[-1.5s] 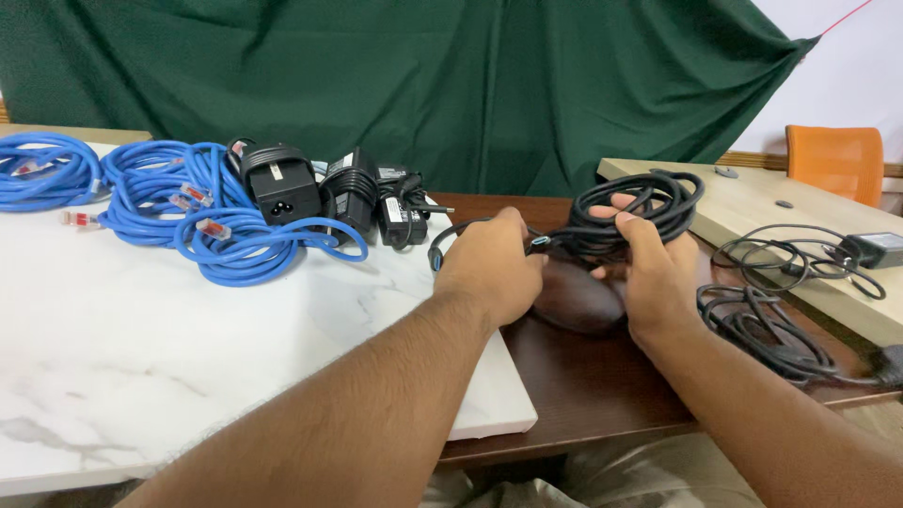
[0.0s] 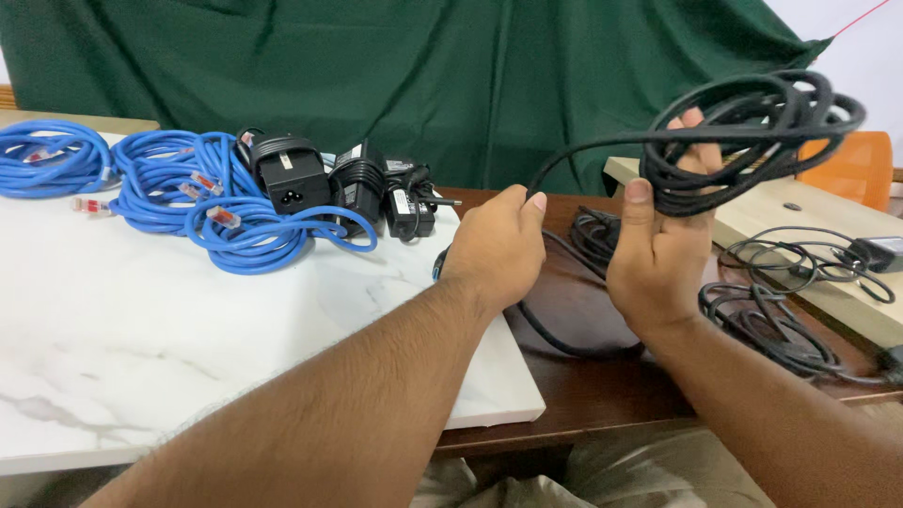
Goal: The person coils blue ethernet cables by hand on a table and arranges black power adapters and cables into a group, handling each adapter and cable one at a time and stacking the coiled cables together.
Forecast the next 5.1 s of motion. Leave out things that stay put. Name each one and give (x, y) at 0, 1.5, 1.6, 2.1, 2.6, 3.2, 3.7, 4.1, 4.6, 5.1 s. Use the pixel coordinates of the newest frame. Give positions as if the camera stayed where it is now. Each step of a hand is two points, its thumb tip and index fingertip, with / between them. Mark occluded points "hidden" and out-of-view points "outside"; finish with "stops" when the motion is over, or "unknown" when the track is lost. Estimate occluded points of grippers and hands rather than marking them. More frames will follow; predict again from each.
black HDMI cable: (734, 141) (601, 251) (599, 246) (543, 164) (602, 230) (555, 178) (549, 198) (507, 276) (493, 249) (508, 216)
left hand: (540, 193)/(527, 231) (587, 256)/(552, 275) (609, 277)/(591, 251) (552, 188)/(535, 213) (596, 264)/(559, 285) (556, 191)/(549, 229) (564, 203)/(555, 245) (512, 181)/(541, 205) (478, 155)/(534, 168) (444, 145)/(465, 160)
right hand: (636, 181)/(672, 136) (634, 192)/(614, 189) (642, 185)/(628, 178) (561, 212)/(521, 231) (638, 177)/(610, 182) (560, 220)/(560, 175) (564, 204)/(551, 172) (523, 246)/(509, 230) (530, 233)/(534, 231) (508, 255)/(504, 255)

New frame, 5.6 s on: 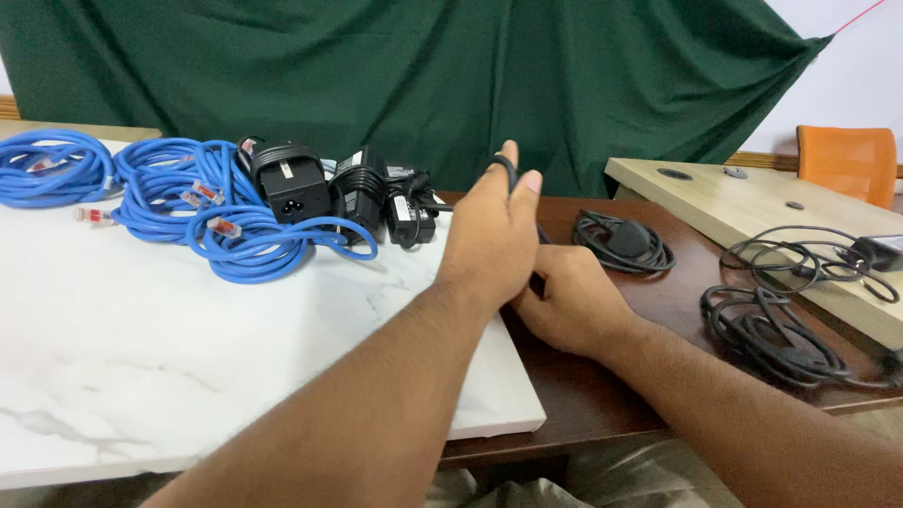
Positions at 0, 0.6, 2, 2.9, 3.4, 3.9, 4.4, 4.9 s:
black HDMI cable: (505, 172) (527, 181) (508, 302) (520, 254) (499, 239) (504, 232) (501, 177) (527, 264)
left hand: (524, 186)/(504, 159) (557, 200)/(543, 169) (577, 198)/(578, 263) (563, 218)/(565, 171) (516, 175)/(492, 133) (536, 172)/(520, 124) (531, 190)/(525, 152) (548, 196)/(556, 259)
right hand: (509, 284)/(506, 273) (531, 285)/(527, 279) (567, 223)/(552, 208) (530, 280)/(520, 250) (502, 279)/(506, 257) (502, 286)/(504, 280) (515, 281)/(518, 267) (535, 249)/(549, 220)

